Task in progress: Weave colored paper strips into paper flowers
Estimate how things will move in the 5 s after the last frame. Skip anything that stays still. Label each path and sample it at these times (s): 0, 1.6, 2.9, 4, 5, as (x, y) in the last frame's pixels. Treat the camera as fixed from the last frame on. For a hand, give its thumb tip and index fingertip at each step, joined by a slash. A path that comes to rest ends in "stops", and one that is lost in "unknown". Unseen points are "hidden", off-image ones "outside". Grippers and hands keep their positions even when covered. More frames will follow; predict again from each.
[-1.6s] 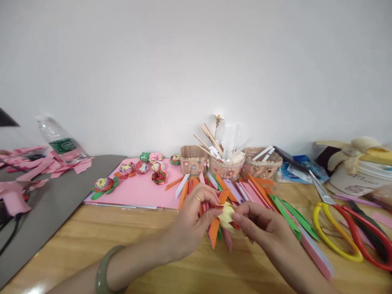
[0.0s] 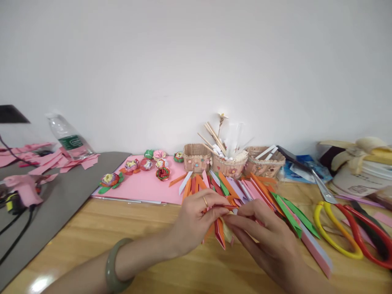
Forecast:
yellow and orange paper flower: (225, 223) (230, 250) (238, 227) (227, 221) (229, 221)
right hand: (234, 221)/(223, 220) (211, 273)/(224, 246) (240, 228)/(238, 236) (236, 211)/(229, 206) (236, 213)/(241, 219)

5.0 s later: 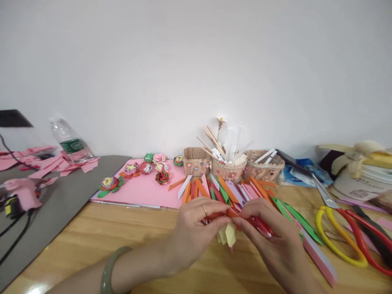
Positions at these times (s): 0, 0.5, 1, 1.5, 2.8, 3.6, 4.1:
yellow and orange paper flower: (227, 226) (228, 231) (235, 242) (230, 236) (223, 243) (224, 232) (224, 233)
left hand: (230, 217)/(232, 210) (232, 220)/(228, 216) (238, 229)/(225, 222) (233, 219)/(223, 219) (225, 222)/(225, 222) (222, 217)/(222, 216) (219, 220)/(220, 224)
right hand: (235, 218)/(240, 224) (235, 217)/(241, 225) (234, 219)/(240, 228) (229, 215)/(236, 222) (229, 224)/(228, 230) (227, 219)/(226, 226) (228, 222)/(226, 227)

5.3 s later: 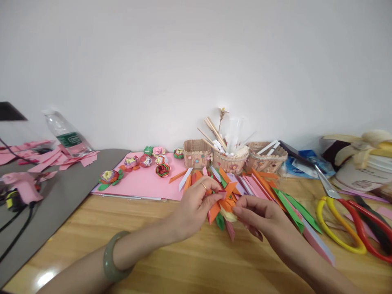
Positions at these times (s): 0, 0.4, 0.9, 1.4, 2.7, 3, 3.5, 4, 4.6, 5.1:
yellow and orange paper flower: (226, 206) (225, 205) (226, 205) (233, 216) (235, 204) (234, 215) (229, 224) (230, 234) (236, 244) (229, 236)
left hand: (221, 192)/(223, 197) (218, 191)/(219, 194) (219, 190)/(219, 193) (228, 199)/(224, 199) (228, 210)/(234, 208) (234, 212)/(230, 212) (232, 213)/(228, 208) (231, 211)/(226, 206) (236, 217)/(230, 212) (227, 211)/(234, 215)
right hand: (230, 207)/(238, 221) (230, 209)/(240, 221) (234, 210)/(245, 225) (237, 199)/(233, 200) (243, 205)/(241, 201) (238, 212)/(241, 217) (236, 211)/(239, 221) (233, 214)/(232, 218) (237, 216)/(236, 224) (237, 215)/(234, 221)

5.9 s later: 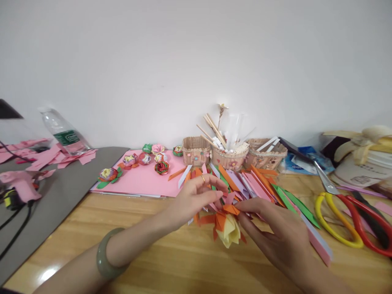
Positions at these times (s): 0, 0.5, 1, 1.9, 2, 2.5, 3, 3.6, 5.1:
yellow and orange paper flower: (227, 222) (225, 201) (223, 199) (224, 191) (225, 196) (230, 211) (231, 209) (230, 211) (230, 225)
left hand: (224, 199)/(227, 197) (220, 189)/(221, 191) (217, 184)/(219, 190) (211, 175)/(209, 181) (215, 179)/(212, 186) (228, 202)/(227, 196) (226, 201)/(227, 202) (230, 205)/(228, 208) (232, 208)/(229, 207)
right hand: (240, 208)/(237, 214) (232, 200)/(238, 226) (228, 208)/(234, 224) (247, 193)/(244, 200) (248, 192)/(242, 189) (232, 203)/(229, 199) (236, 206)/(232, 204) (235, 209)/(239, 216) (233, 207)/(232, 212)

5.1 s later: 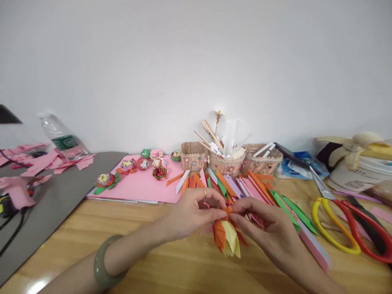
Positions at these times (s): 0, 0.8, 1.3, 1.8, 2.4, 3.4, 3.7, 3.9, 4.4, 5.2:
yellow and orange paper flower: (227, 232) (225, 224) (229, 218) (232, 216) (226, 206) (223, 206) (223, 207) (225, 210) (231, 219) (235, 216)
left hand: (228, 214)/(226, 213) (224, 209)/(225, 207) (221, 214)/(229, 226) (229, 209)/(236, 204) (221, 204)/(228, 207) (216, 194)/(218, 199) (215, 193)/(217, 198) (220, 193)/(217, 196) (225, 201)/(224, 196) (231, 226)/(243, 210)
right hand: (229, 214)/(229, 218) (234, 213)/(229, 216) (235, 213)/(228, 215) (243, 210)/(234, 210) (234, 205)/(238, 227) (228, 210)/(237, 230) (228, 209)/(240, 230) (233, 210)/(243, 229) (236, 204)/(235, 205) (239, 197)/(245, 203)

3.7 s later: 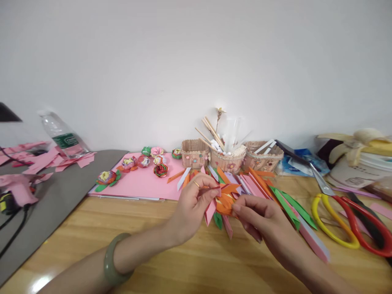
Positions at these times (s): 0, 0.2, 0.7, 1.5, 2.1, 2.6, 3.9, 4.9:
yellow and orange paper flower: (224, 203) (226, 205) (232, 214) (237, 211) (229, 207) (228, 207) (232, 224) (232, 210)
left hand: (217, 188)/(218, 193) (221, 189)/(218, 192) (227, 196)/(225, 192) (232, 220)/(244, 205) (239, 227)/(240, 192) (232, 213)/(236, 198) (230, 216)/(239, 211) (227, 212)/(235, 208)
right hand: (229, 204)/(241, 224) (234, 205)/(244, 224) (238, 199)/(236, 200) (241, 193)/(246, 198) (240, 203)/(235, 202) (237, 201)/(234, 199) (238, 212)/(235, 216) (244, 218)/(233, 212)

